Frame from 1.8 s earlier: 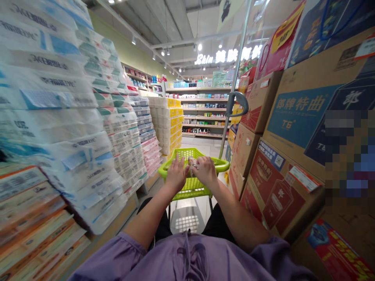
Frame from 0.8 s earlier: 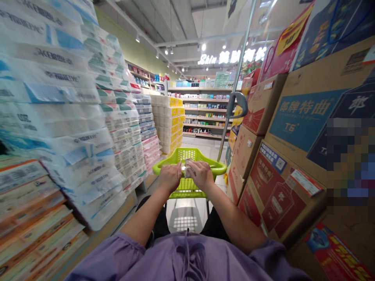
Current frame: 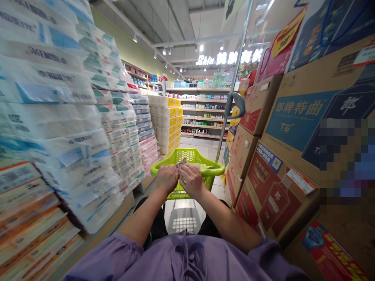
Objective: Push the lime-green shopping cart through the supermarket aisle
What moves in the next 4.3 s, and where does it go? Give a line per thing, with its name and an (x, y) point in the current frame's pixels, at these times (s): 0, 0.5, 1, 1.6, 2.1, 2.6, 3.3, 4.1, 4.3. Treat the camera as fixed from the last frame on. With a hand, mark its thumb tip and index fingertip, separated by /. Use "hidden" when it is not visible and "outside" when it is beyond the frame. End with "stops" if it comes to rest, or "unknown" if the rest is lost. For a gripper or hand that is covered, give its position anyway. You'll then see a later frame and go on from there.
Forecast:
crumpled white wipe: (182, 163) (184, 164) (187, 167) (184, 165) (194, 164) (199, 165) (183, 165) (189, 166) (197, 168)
right hand: (182, 175)/(178, 170) (183, 173)/(184, 169) (185, 173)/(186, 168) (184, 171)/(182, 168) (193, 169)/(191, 166) (197, 169)/(196, 164) (184, 172)/(182, 168) (191, 174)/(188, 169) (195, 172)/(193, 167)

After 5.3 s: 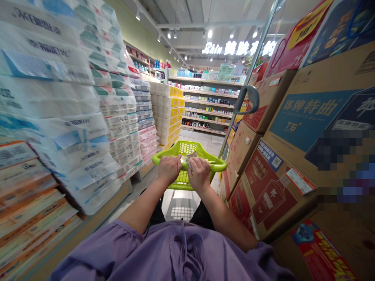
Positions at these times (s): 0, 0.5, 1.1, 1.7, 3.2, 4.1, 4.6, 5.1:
crumpled white wipe: (192, 158) (187, 159) (194, 159) (187, 158) (190, 158) (196, 157) (202, 158) (205, 158)
right hand: (192, 166)/(190, 160) (189, 167)/(186, 161) (192, 167)/(190, 160) (188, 169)/(185, 163) (189, 167)/(187, 160) (197, 165)/(196, 159) (200, 163)/(200, 158) (201, 162)/(202, 156)

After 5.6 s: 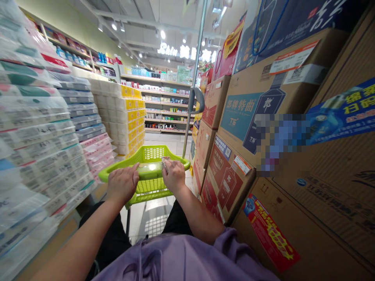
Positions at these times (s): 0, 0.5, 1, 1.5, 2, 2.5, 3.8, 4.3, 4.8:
crumpled white wipe: (165, 162) (166, 163) (158, 167) (148, 167) (143, 175) (144, 177) (142, 175) (150, 176) (148, 175)
left hand: (137, 173)/(137, 165) (135, 174)/(136, 165) (128, 170)/(131, 162) (138, 171)/(142, 163) (132, 171)/(135, 166) (133, 173)/(138, 166) (135, 171)/(139, 165) (133, 171)/(138, 165) (123, 168)/(129, 163)
right hand: (164, 167)/(164, 162) (163, 167)/(164, 163) (157, 170)/(159, 165) (146, 173)/(148, 168) (144, 177)/(148, 175) (145, 178)/(150, 177) (146, 184)/(143, 178) (152, 179)/(152, 176) (147, 178)/(149, 178)

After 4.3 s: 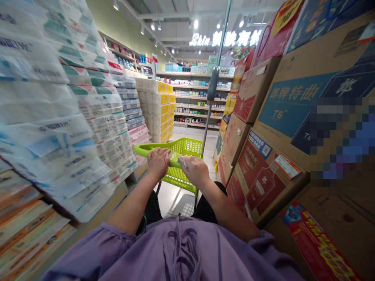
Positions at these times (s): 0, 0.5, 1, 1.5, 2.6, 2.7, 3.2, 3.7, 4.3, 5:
lime-green shopping cart: (179, 159) (178, 159) (178, 156) (176, 158) (187, 161) (187, 161) (188, 161) (186, 163) stops
crumpled white wipe: (181, 162) (180, 161) (175, 163) (180, 159) (169, 159) (168, 159) (165, 160) (163, 163) (173, 165) (181, 166)
left hand: (167, 155)/(171, 151) (160, 152)/(163, 149) (171, 157)/(169, 162) (170, 158)/(167, 165) (166, 161)/(162, 155) (168, 162)/(161, 154) (164, 163)/(162, 160) (162, 164)/(162, 161) (161, 165)/(160, 161) (165, 162)/(160, 161)
right hand: (183, 165)/(182, 162) (179, 163)/(180, 163) (179, 167)/(172, 160) (186, 159)/(180, 154) (169, 170)/(167, 160) (168, 173)/(166, 161) (169, 163)/(169, 156) (164, 163)/(162, 163) (165, 170)/(158, 163) (179, 165)/(176, 162)

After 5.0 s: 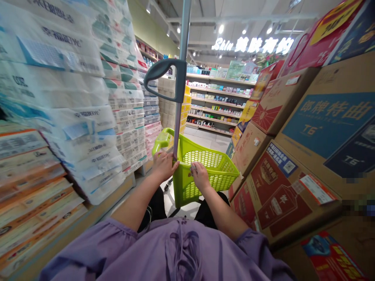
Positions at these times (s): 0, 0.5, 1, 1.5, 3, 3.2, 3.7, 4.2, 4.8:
crumpled white wipe: (193, 168) (192, 167) (196, 166) (199, 168) (182, 164) (189, 167) (180, 167) (179, 164) (192, 170)
left hand: (178, 161)/(174, 159) (173, 163)/(174, 152) (180, 172)/(185, 161) (178, 171)/(182, 162) (177, 173)/(181, 160) (177, 173)/(181, 160) (172, 168)/(178, 158) stops
right hand: (191, 166)/(189, 163) (191, 166)/(187, 162) (196, 168)/(191, 164) (199, 169)/(194, 167) (186, 169)/(181, 160) (190, 170)/(185, 165) (185, 172)/(179, 164) (183, 171)/(176, 164) (194, 173)/(188, 166)

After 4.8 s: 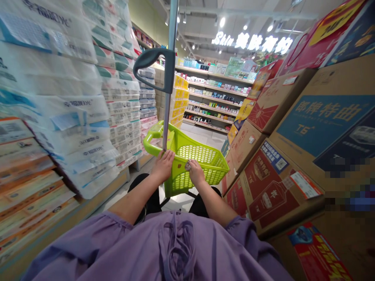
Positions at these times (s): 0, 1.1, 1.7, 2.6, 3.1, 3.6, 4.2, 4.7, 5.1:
lime-green shopping cart: (189, 158) (183, 152) (179, 156) (177, 153) (177, 154) (180, 153) (184, 155) (185, 153) (186, 152)
crumpled white wipe: (188, 165) (187, 157) (189, 167) (185, 169) (177, 176) (187, 172) stops
left hand: (169, 166)/(175, 155) (171, 164)/(176, 154) (164, 163)/(171, 153) (174, 172)/(181, 160) (167, 175)/(175, 163) (170, 171)/(176, 162) (168, 179)/(174, 166) stops
right hand: (189, 169)/(184, 162) (189, 161)/(186, 155) (194, 172)/(188, 165) (189, 176)/(185, 169) (182, 182)/(174, 174) (191, 176)/(186, 171) (187, 179)/(182, 170) stops

